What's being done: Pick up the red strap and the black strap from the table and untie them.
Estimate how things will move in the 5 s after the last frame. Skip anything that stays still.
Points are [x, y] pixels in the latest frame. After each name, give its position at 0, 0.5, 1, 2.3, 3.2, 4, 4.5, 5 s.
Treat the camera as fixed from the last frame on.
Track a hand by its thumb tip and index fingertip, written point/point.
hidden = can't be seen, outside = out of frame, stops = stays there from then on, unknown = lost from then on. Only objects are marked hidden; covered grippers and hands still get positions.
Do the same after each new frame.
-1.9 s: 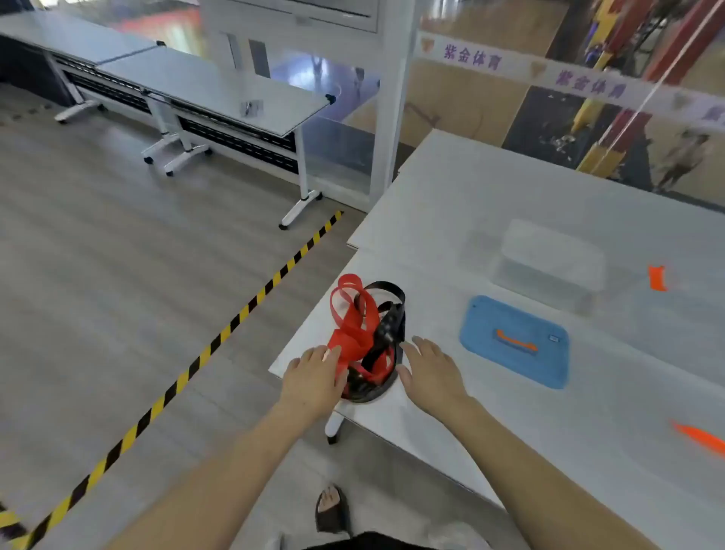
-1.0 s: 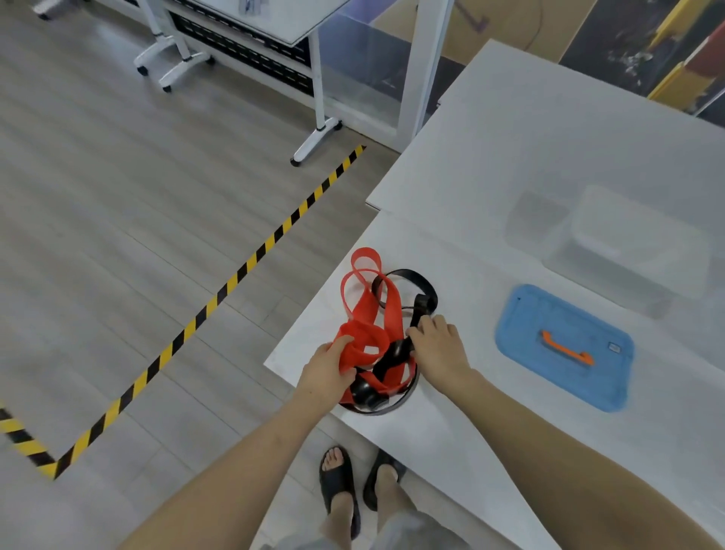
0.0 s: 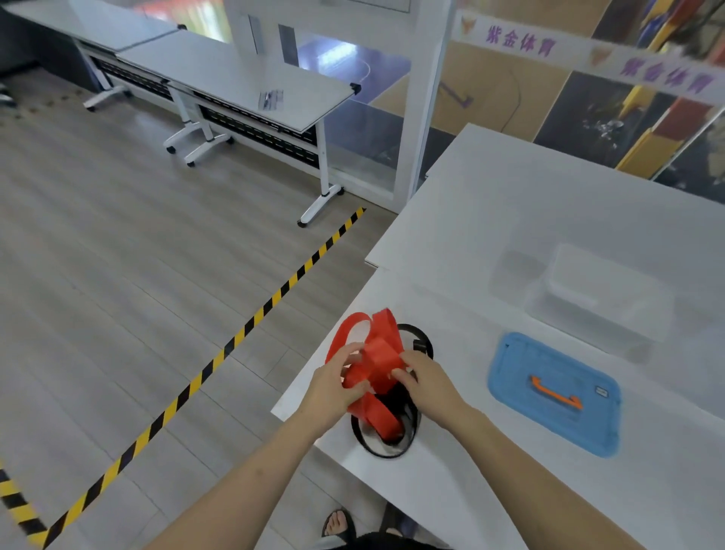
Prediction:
red strap: [374, 365] [376, 380] [397, 355] [357, 312] [363, 324] [328, 289] [331, 220] [360, 220]
black strap: [397, 403] [397, 403] [397, 403] [397, 403] [397, 403] [391, 358] [397, 323] [395, 334]
left hand: [363, 384]/[366, 349] [354, 391]/[345, 363] [415, 307]/[427, 291] [340, 244]/[364, 254] [394, 340]/[383, 322] [332, 279]/[324, 276] [321, 201]/[318, 199] [358, 203]/[356, 198]
right hand: [396, 369]/[395, 374] [427, 320]/[423, 313] [455, 292]/[454, 277] [388, 350]/[414, 325] [401, 310]/[409, 288] [396, 358]/[400, 349] [417, 346]/[424, 340] [416, 355]/[422, 347]

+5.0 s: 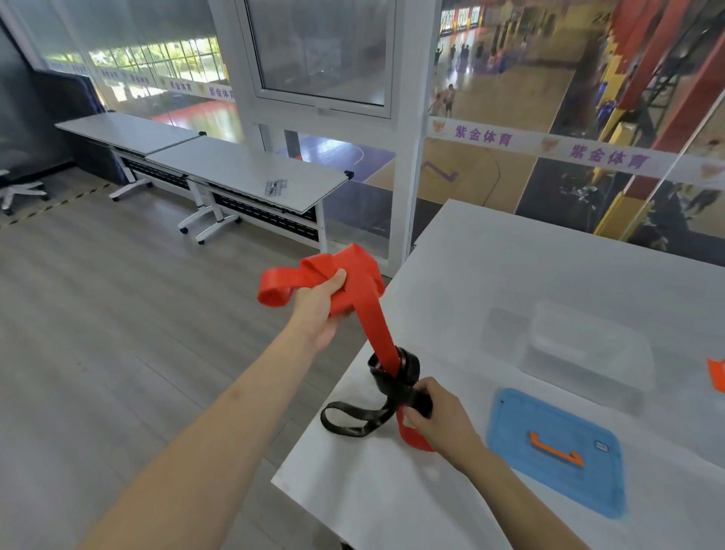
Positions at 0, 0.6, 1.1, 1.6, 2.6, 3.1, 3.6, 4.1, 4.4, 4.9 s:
red strap: [351, 289] [363, 275] [361, 289] [346, 286] [530, 508] outside outside outside outside outside
black strap: [387, 391] [387, 441] [398, 449] stops
left hand: [347, 276]/[346, 272] [344, 251]/[349, 247] [344, 266]/[345, 261] [311, 265]/[315, 263] [510, 494]/[512, 486] outside outside/[512, 528] outside/[471, 532] outside [437, 515]/[423, 489]
right hand: [407, 409]/[411, 401] [400, 408]/[406, 421] [390, 413]/[418, 384] [396, 341]/[396, 346] [592, 513]/[583, 504] outside/[607, 543] outside outside outside [495, 534]/[487, 507]

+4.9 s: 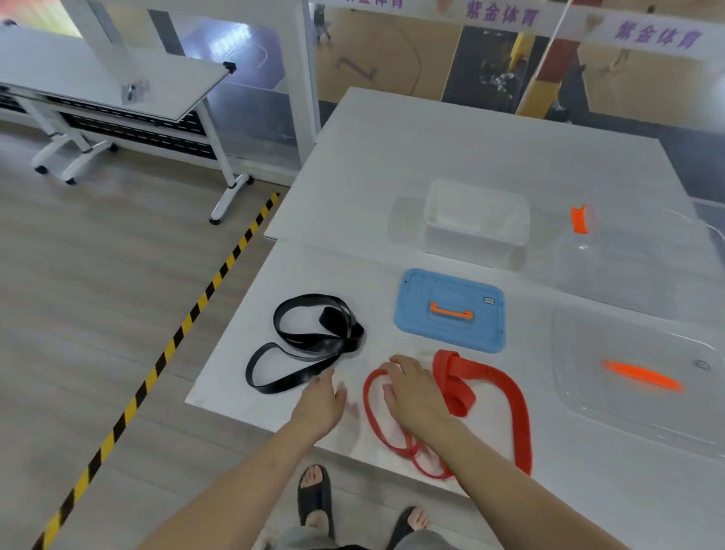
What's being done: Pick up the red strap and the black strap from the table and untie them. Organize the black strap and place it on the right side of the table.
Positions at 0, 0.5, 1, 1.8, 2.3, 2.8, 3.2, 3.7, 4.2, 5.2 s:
black strap: [308, 342] [306, 338] [300, 341] [288, 345] [391, 388] [635, 536] [692, 544] [714, 502] [706, 503] outside
left hand: [341, 387]/[330, 369] [286, 393]/[287, 342] [260, 376]/[272, 333] [268, 366]/[258, 325] [386, 423]/[400, 326] [585, 539]/[618, 481] [628, 523]/[660, 489] [674, 496]/[689, 468] [679, 526]/[671, 472] [701, 500]/[674, 459]
right hand: [390, 387]/[385, 368] [322, 363]/[330, 318] [315, 363]/[330, 309] [309, 364]/[312, 335] [419, 411]/[419, 368] outside/[663, 523] outside/[720, 531] outside outside outside

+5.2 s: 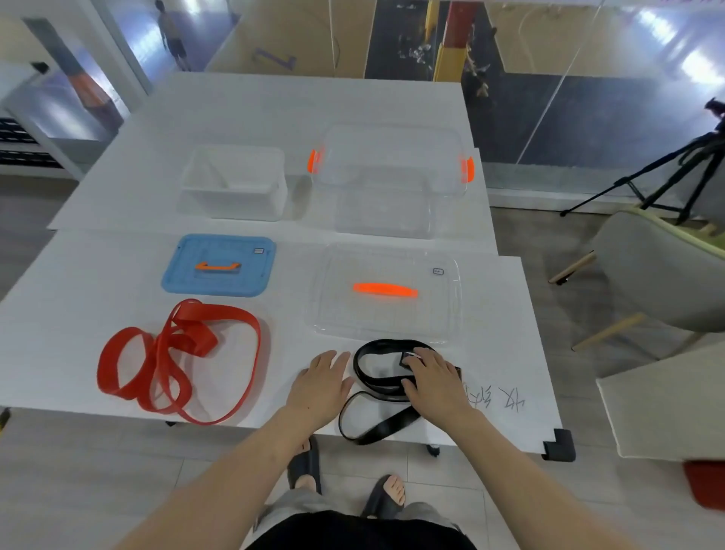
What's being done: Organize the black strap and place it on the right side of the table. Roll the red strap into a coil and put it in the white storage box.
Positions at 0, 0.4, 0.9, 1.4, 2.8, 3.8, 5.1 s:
red strap: [178, 357] [178, 357] [178, 357] [172, 351] [69, 292] [37, 271] [46, 266]
left hand: [349, 376]/[344, 349] [281, 367]/[280, 344] [132, 361]/[142, 336] [96, 363]/[106, 368] outside outside outside
right hand: [407, 378]/[406, 360] [333, 364]/[332, 347] [184, 356]/[197, 342] [165, 371]/[172, 365] [94, 240]/[96, 255] outside outside/[4, 190]

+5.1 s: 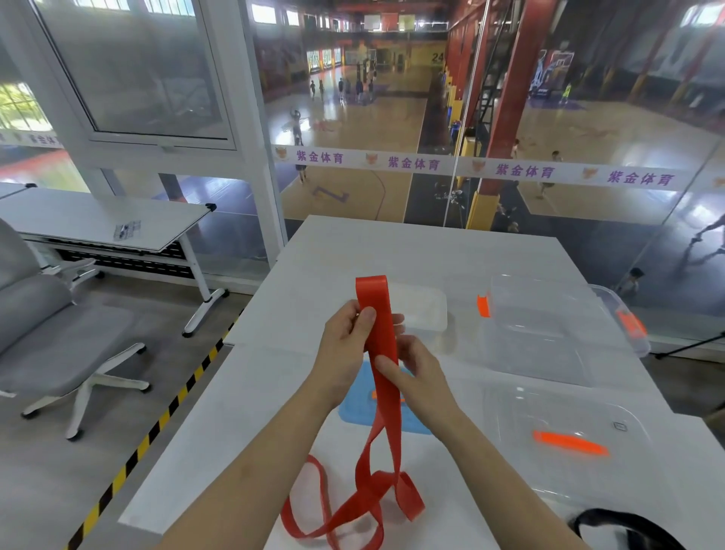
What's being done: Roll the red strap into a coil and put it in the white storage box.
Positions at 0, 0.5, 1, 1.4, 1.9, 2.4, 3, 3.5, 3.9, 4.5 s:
red strap: [383, 411] [385, 364] [385, 321] [373, 312] [363, 342] [367, 337] [365, 342] [367, 348] [383, 380] [381, 378]
left hand: [368, 308]/[383, 307] [364, 224]/[382, 218] [306, 149]/[330, 156] [325, 137]/[348, 144] [348, 187]/[368, 188] [344, 205]/[356, 203] [337, 203]/[356, 200] [328, 216]/[344, 207] [330, 278]/[353, 260] [381, 319]/[369, 281]
right hand: [376, 351]/[381, 346] [370, 360]/[365, 348] [381, 311]/[372, 318] [379, 334]/[387, 347] [371, 316]/[370, 295] [346, 329]/[369, 309] [364, 328]/[375, 305] [368, 322]/[366, 337] [379, 321]/[370, 330] [376, 313]/[367, 326]

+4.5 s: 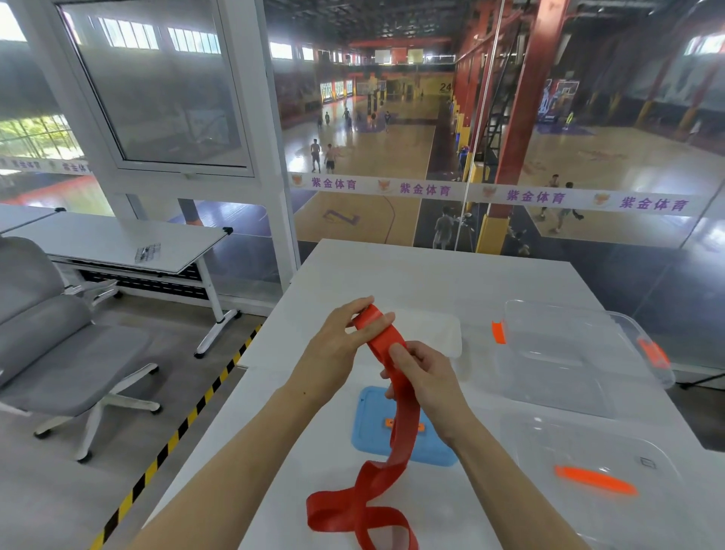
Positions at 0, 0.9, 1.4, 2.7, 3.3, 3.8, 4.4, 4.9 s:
red strap: [402, 408] [398, 414] [392, 388] [388, 352] [393, 358] [396, 338] [402, 345] [402, 351]
left hand: [402, 349]/[389, 309] [384, 330]/[379, 334] [372, 309]/[387, 317] [365, 295]/[376, 281] [388, 319]/[392, 293] [360, 286]/[375, 282] [398, 308]/[403, 279] [397, 318]/[401, 294]
right hand: [396, 342]/[386, 354] [389, 372]/[390, 355] [405, 349]/[408, 327] [396, 355]/[406, 334] [403, 347]/[404, 328] [409, 344]/[417, 322] [414, 338]/[419, 316] [409, 344]/[418, 327]

